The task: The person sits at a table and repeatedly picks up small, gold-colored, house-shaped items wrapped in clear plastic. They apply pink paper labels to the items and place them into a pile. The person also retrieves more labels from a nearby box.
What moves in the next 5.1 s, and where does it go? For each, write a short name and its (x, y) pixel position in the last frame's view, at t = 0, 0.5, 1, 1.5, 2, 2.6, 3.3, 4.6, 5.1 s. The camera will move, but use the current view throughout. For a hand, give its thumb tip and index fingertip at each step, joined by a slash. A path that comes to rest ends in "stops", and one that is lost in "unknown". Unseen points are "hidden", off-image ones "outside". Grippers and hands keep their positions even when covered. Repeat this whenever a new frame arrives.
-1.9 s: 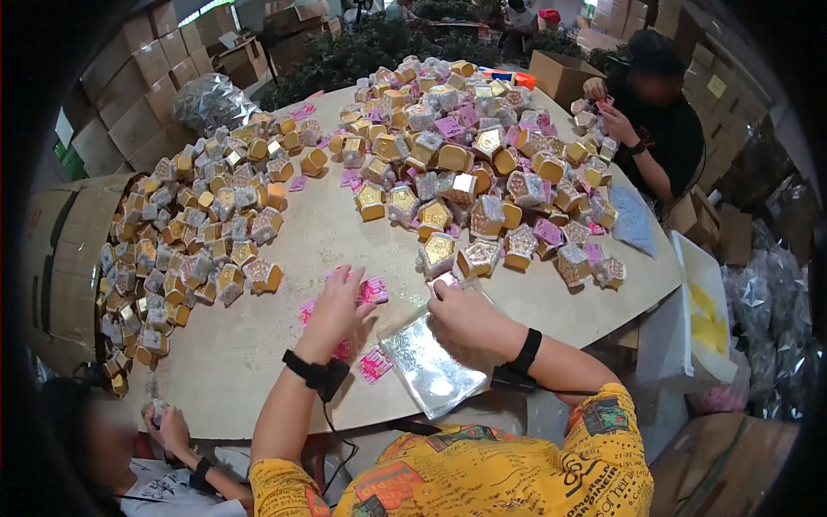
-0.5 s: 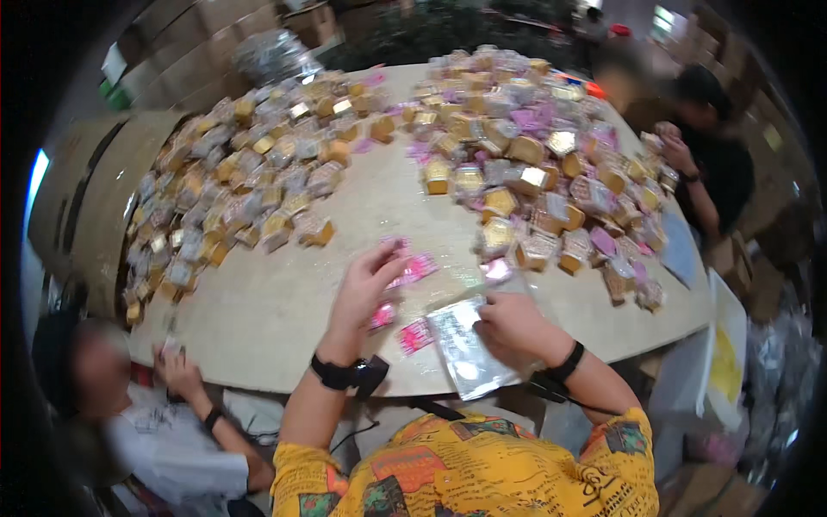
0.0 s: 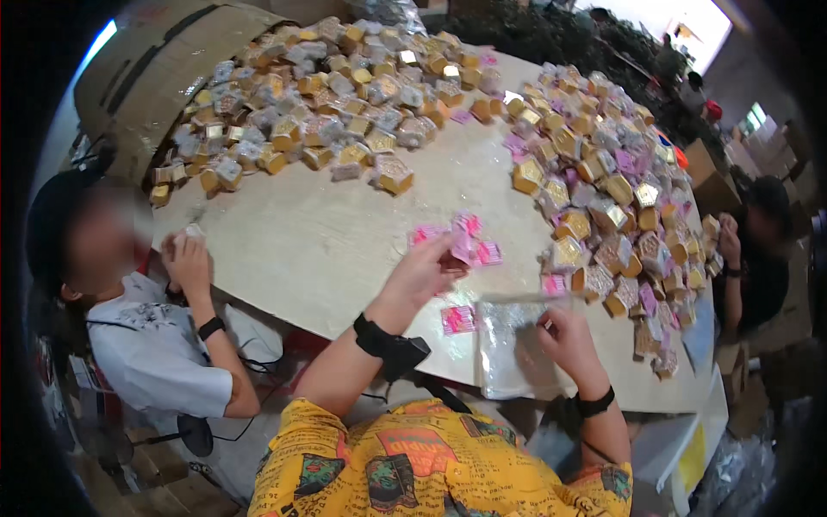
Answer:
pink paper tag with string: (460, 246) (485, 270) (468, 259) (482, 267) (450, 324) (445, 329) (442, 332) hidden hidden
left hand: (450, 232)/(463, 242) (480, 251)/(488, 258) (479, 247)/(482, 240) (485, 252)/(489, 233) (473, 246)/(485, 234) (400, 327)/(399, 321) (414, 332)/(412, 318) (471, 280)/(459, 276) (468, 276)/(468, 266)
right hand: (543, 329)/(544, 325) (545, 300)/(545, 299) (499, 286)/(497, 290) (491, 282)/(483, 284) (479, 278)/(473, 270) (460, 328)/(447, 314) (437, 328)/(428, 310) (485, 261)/(484, 262) (491, 255)/(487, 250)

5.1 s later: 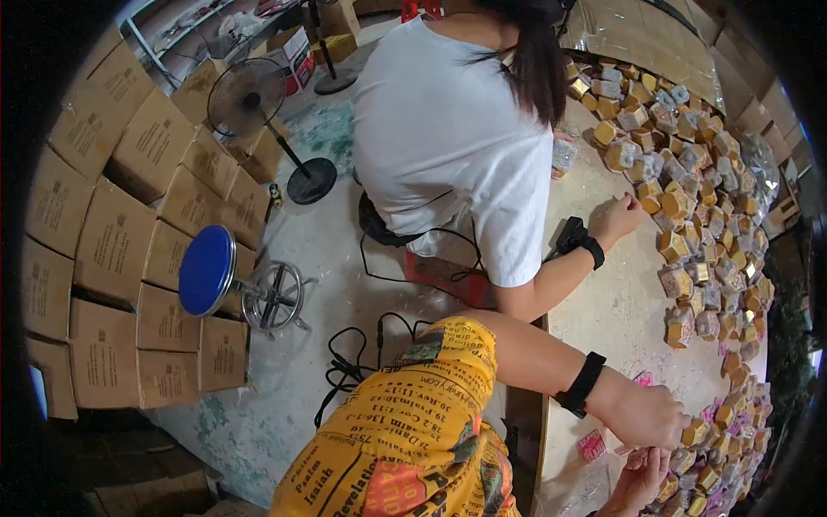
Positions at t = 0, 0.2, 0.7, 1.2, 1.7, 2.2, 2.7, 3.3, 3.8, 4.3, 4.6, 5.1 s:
gold glitter house ornament: (678, 327) (678, 327) (678, 327) (678, 327) (678, 327) (678, 327) (649, 348) (663, 362) (648, 399) (646, 403) (648, 409) (644, 421)
pink paper tag with string: hidden hidden (666, 408) (658, 467) (646, 471) (641, 478) (643, 469) (634, 468) hidden hidden hidden (629, 457)
left hand: (645, 447)/(651, 444) (641, 438)/(645, 433) (641, 423)/(635, 423) (675, 337)/(682, 317) (658, 350)/(663, 342) (667, 322)/(673, 257) (665, 350)/(660, 317) (677, 366)/(674, 362) (632, 418)/(667, 391) (627, 417)/(663, 397) (630, 414)/(669, 403) (631, 430)/(665, 414)
right hand: (655, 451)/(657, 445) (650, 448)/(653, 444) (642, 438)/(650, 429) (665, 466)/(672, 465) (654, 474)/(658, 472) (653, 482)/(653, 479) (647, 475)/(652, 473) (642, 468)/(646, 466) (651, 438)/(654, 436) (646, 438)/(649, 437) (640, 438)/(643, 442) (647, 452)/(644, 452)

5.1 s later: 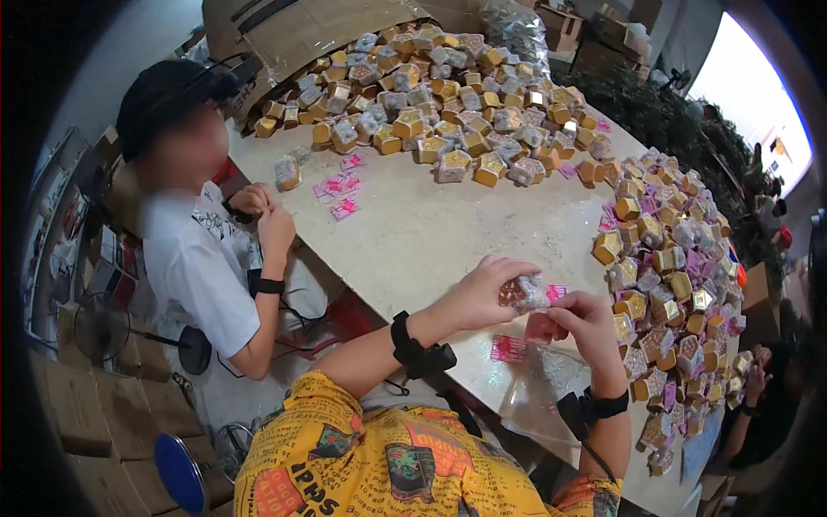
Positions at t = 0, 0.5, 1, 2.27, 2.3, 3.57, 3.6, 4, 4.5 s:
gold glitter house ornament: (522, 293) (525, 299) (670, 270) hidden hidden hidden hidden hidden hidden
gold glitter house ornament: (454, 167) (454, 167) (454, 167) (485, 209) (485, 212) (491, 260) stops
left hand: (519, 310)/(537, 270) (517, 317)/(538, 277) (514, 316)/(519, 277) (483, 220)/(479, 200) (485, 224)/(480, 204) (534, 305)/(541, 299) (534, 304)/(542, 298) (540, 299)/(549, 287) (543, 282)/(549, 272)
right hand: (554, 310)/(553, 313) (547, 312)/(549, 316) (697, 274)/(700, 274) (566, 391)/(572, 386) (567, 391)/(572, 387) (570, 390)/(569, 386) (570, 390)/(569, 386) (577, 387)/(576, 383) (580, 316)/(581, 314)

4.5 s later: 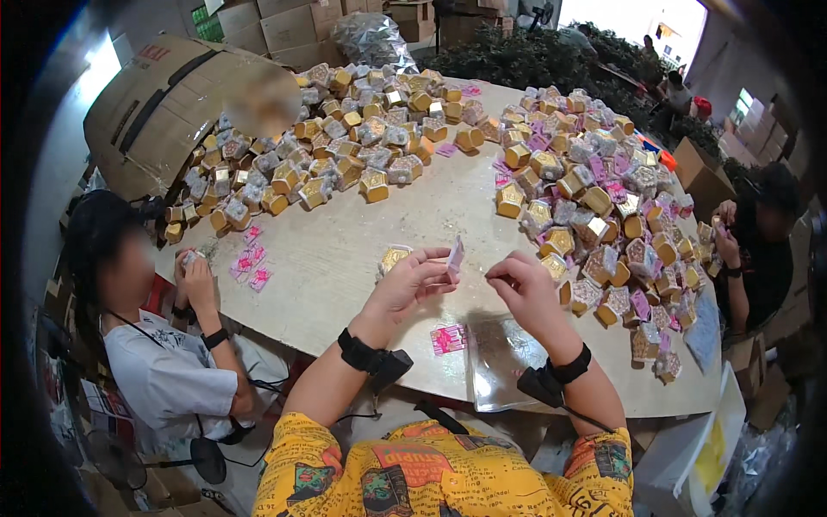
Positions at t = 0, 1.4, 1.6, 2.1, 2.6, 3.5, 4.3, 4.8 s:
gold glitter house ornament: (394, 261) (394, 261) (394, 261) (394, 261) (394, 261) (411, 246) (417, 249) (418, 246)
pink paper tag with string: (455, 257) hidden hidden hidden hidden (458, 272) (443, 279) hidden
left hand: (445, 265)/(451, 252) (471, 289)/(465, 284) (460, 301)/(455, 292) (450, 294)/(455, 280) (447, 295)/(441, 292) (416, 239)/(413, 231) (412, 237)/(407, 235) (417, 238)/(405, 233)
right hand: (495, 279)/(495, 276) (489, 270)/(485, 271) (484, 273)/(477, 273) (474, 287)/(461, 289) (468, 297)/(459, 286) (466, 273)/(463, 267) (445, 270)/(445, 267) (448, 266)/(448, 264)

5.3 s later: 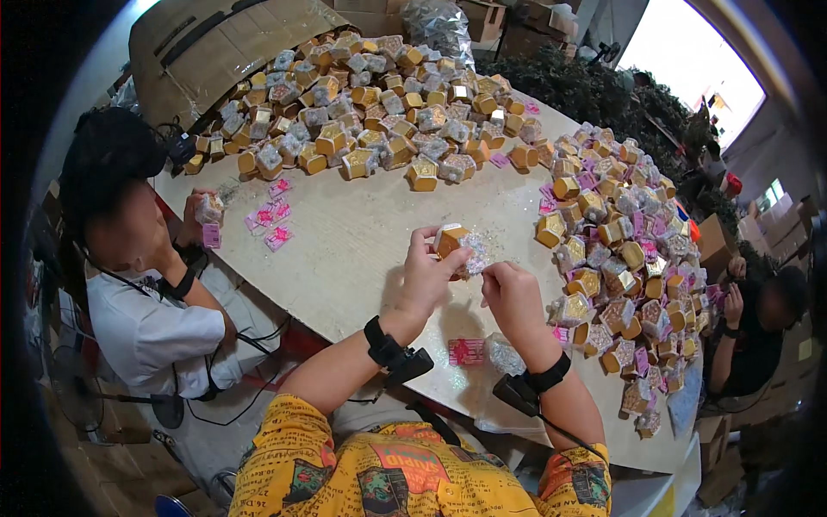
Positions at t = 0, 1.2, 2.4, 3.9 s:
gold glitter house ornament: (423, 174) (423, 174) (431, 243) (424, 247)
pink paper tag with string: (467, 352) (467, 352) (467, 352) (488, 319)
left hand: (466, 249)/(440, 231) (467, 254)/(455, 243) (438, 296)/(449, 274) (471, 307)/(489, 316)
right hand: (484, 279)/(487, 275) (480, 282)/(486, 290) (523, 379)/(523, 372) (513, 311)/(513, 307)

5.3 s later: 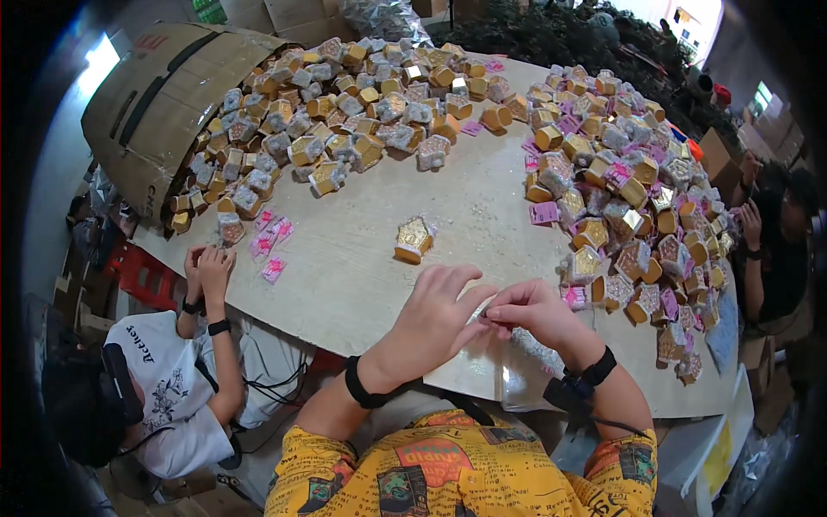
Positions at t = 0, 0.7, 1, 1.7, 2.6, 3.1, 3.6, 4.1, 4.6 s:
gold glitter house ornament: (413, 240) (413, 240) (413, 240) (413, 240) (430, 245) (439, 263) (446, 268) (449, 278) (455, 299)
pink paper tag with string: (488, 321) (483, 329) hidden hidden (481, 264) hidden hidden hidden hidden
left hand: (482, 324)/(491, 293) (482, 322)/(475, 317) (480, 309)/(475, 305) (482, 313)/(475, 308) (426, 266)/(422, 219) (426, 286)/(433, 241) (434, 289)/(444, 243) (440, 302)/(445, 253) (447, 320)/(454, 272)
right hand: (491, 309)/(487, 317) (489, 314)/(490, 319) (500, 312)/(492, 304) (495, 309)/(495, 309) (495, 250)/(496, 248) (479, 260)/(482, 260) (484, 269)/(484, 266) (486, 271)/(483, 269) (476, 288)/(483, 286)

